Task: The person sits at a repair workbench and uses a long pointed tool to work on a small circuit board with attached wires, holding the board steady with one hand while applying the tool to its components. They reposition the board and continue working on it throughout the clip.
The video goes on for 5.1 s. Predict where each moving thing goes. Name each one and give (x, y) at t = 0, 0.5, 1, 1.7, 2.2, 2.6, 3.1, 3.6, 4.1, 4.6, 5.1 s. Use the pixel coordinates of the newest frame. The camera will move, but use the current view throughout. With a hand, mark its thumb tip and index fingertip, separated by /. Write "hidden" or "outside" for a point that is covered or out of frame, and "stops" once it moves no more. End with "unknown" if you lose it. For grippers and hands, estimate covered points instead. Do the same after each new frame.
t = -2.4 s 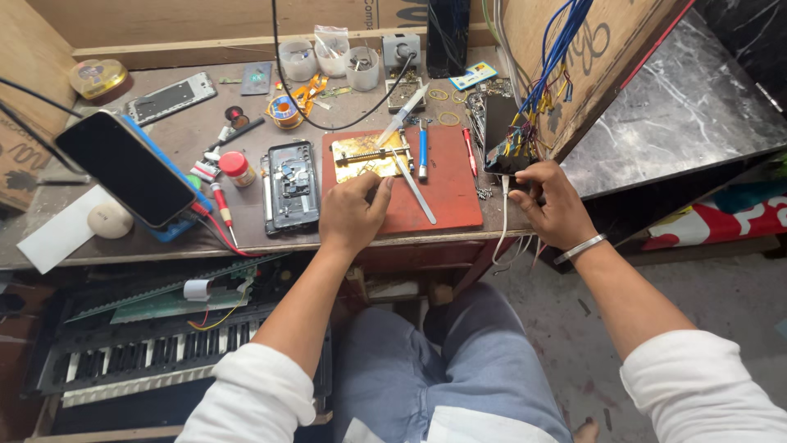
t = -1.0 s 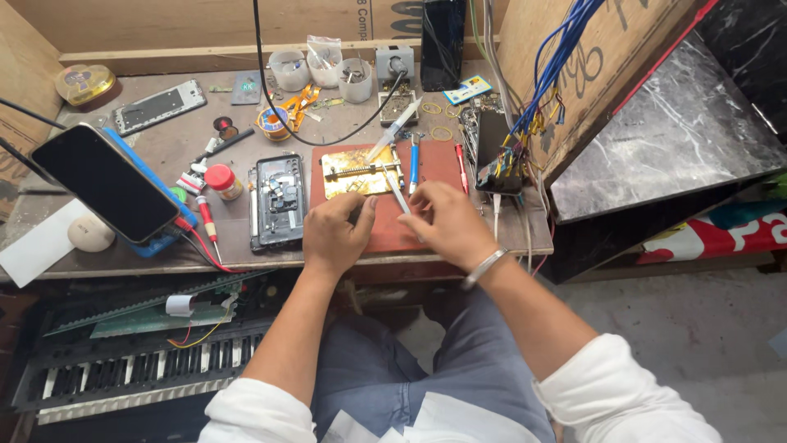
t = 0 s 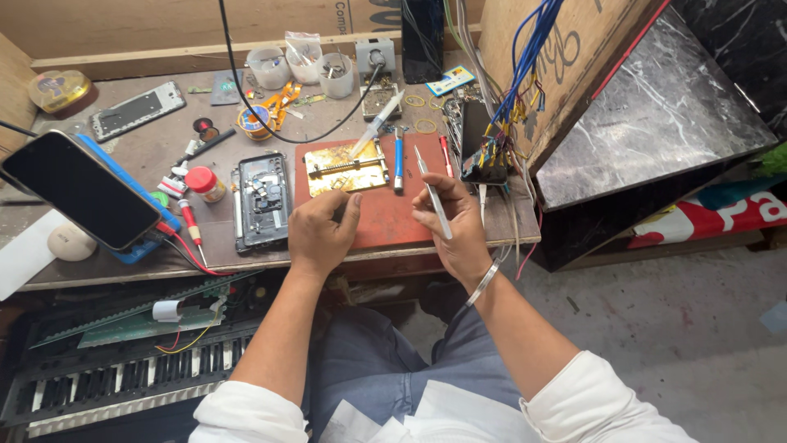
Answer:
long silver tweezers: (434, 197) (449, 232) (421, 237) (489, 266) (553, 321) (541, 320) (546, 321) (548, 314) (544, 204) (561, 202) (551, 215)
small circuit board with attached wires: hidden hidden hidden hidden hidden hidden (472, 168) (468, 153) (482, 160) (490, 159) (489, 163)
left hand: (357, 196)/(350, 205) (358, 196)/(351, 206) (356, 199)/(349, 209) (458, 187)/(450, 166) (482, 169)/(473, 168) (479, 169)/(473, 162) (480, 172)/(472, 152) (455, 169)/(462, 164) (477, 190)/(480, 190) (468, 163)/(449, 126) (480, 150)/(482, 145)
right hand: (418, 213)/(426, 184) (428, 216)/(426, 201) (397, 218)/(400, 209) (476, 243)/(476, 226) (541, 300)/(536, 284) (525, 293)/(521, 278) (530, 292)/(526, 277) (534, 285)/(529, 270) (508, 179)/(524, 156) (521, 174)/(543, 156) (501, 180)/(531, 160)

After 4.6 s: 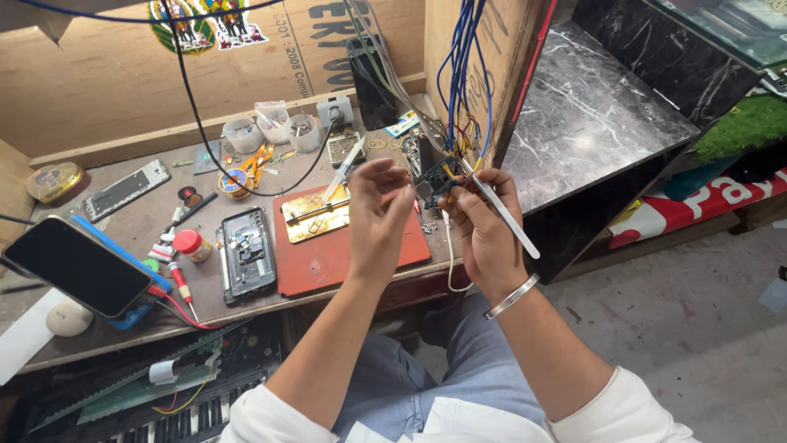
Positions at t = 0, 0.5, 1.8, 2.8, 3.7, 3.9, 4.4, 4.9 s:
long silver tweezers: (502, 210) (493, 223) (505, 227) (492, 232) (484, 233) stops
small circuit board with attached wires: (435, 183) (434, 187) (429, 188) (421, 187) stops
left hand: (412, 189)/(392, 161) (424, 177)/(427, 173) (416, 183)/(416, 177) (413, 182)/(413, 177) stops
right hand: (463, 192)/(480, 174) (445, 200)/(467, 179) (447, 197)/(451, 185) (436, 197)/(441, 183) (431, 197)/(436, 182) (434, 198)/(438, 185) stops

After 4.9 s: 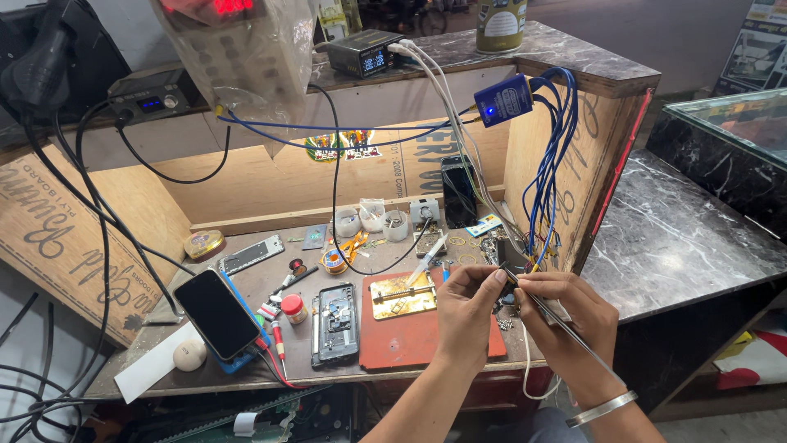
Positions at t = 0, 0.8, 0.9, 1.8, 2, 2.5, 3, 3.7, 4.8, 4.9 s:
long silver tweezers: (567, 330) (567, 332) (567, 333) (585, 325) (586, 319) (618, 259) (606, 250) (608, 253) (600, 253) (599, 253)
right hand: (519, 294)/(526, 283) (520, 295)/(525, 284) (520, 294)/(525, 284) (528, 287)/(535, 277) (530, 290)/(537, 275) (557, 260)/(554, 244) (542, 265)/(549, 255) (546, 265)/(552, 255) (541, 266)/(544, 258) (541, 266)/(545, 258)

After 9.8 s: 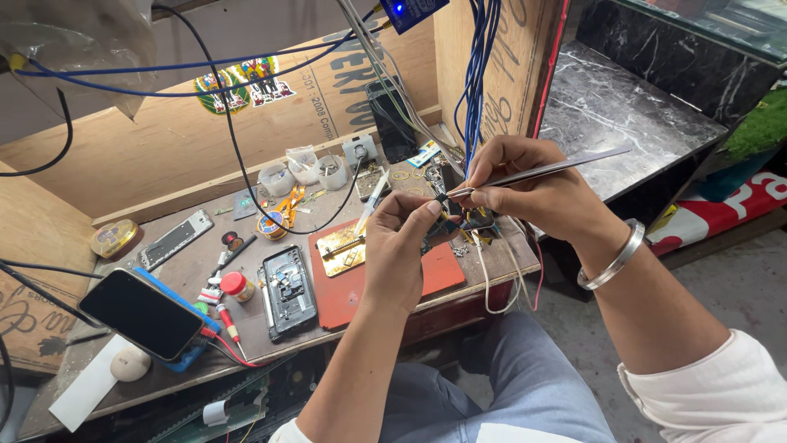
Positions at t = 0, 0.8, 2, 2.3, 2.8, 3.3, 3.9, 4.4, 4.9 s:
long silver tweezers: (536, 171) (539, 174) (531, 176) (525, 181) (535, 178) (533, 173) (545, 171) (564, 160) (553, 155)
small circuit board with attached wires: (441, 221) (444, 224) (443, 225) (438, 229) (444, 229) (441, 219) (443, 223) (450, 213) (443, 203)
left hand: (433, 205)/(433, 207) (436, 207)/(434, 210) (431, 209)/(429, 211) (423, 213)/(423, 215) (432, 216)/(431, 216) (432, 203)/(431, 204) (434, 207)/(432, 203) (441, 193)/(438, 194) (433, 188)/(429, 189)
right hand: (476, 199)/(481, 185) (482, 201)/(482, 186) (467, 202)/(475, 197) (461, 208)/(472, 201) (474, 208)/(477, 198) (475, 199)/(480, 188) (476, 197)/(484, 185) (488, 193)/(497, 176) (478, 182)/(487, 168)

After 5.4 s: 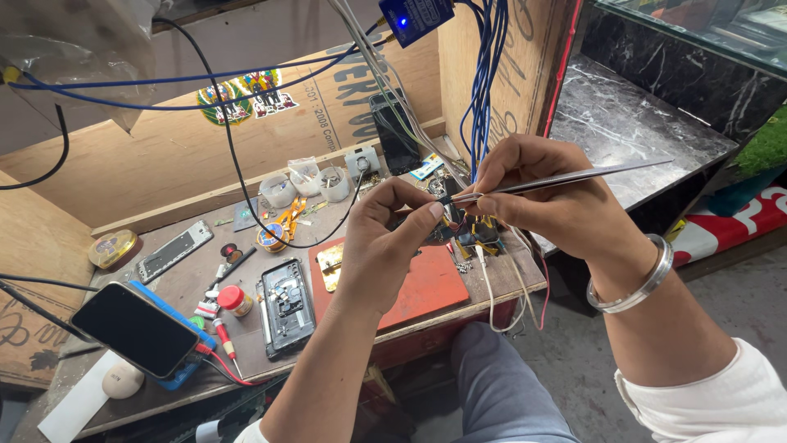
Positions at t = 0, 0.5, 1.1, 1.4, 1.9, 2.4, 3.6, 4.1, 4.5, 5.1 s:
long silver tweezers: (559, 178) (557, 181) (556, 185) (558, 190) (557, 206) (554, 208) (554, 178) (558, 190) (551, 186) (545, 186)
left hand: (436, 208)/(430, 210) (436, 208)/(432, 210) (434, 212)/(430, 212) (436, 210)/(432, 210) (432, 208)/(430, 210) (431, 211)/(429, 212) (421, 211)/(416, 213) stops
right hand: (481, 207)/(489, 191) (479, 208)/(487, 192) (479, 208)/(486, 200) (476, 210)/(483, 204) (475, 218)/(482, 205) (473, 219)/(479, 211) (488, 196)/(475, 181) (478, 208)/(469, 193) stops

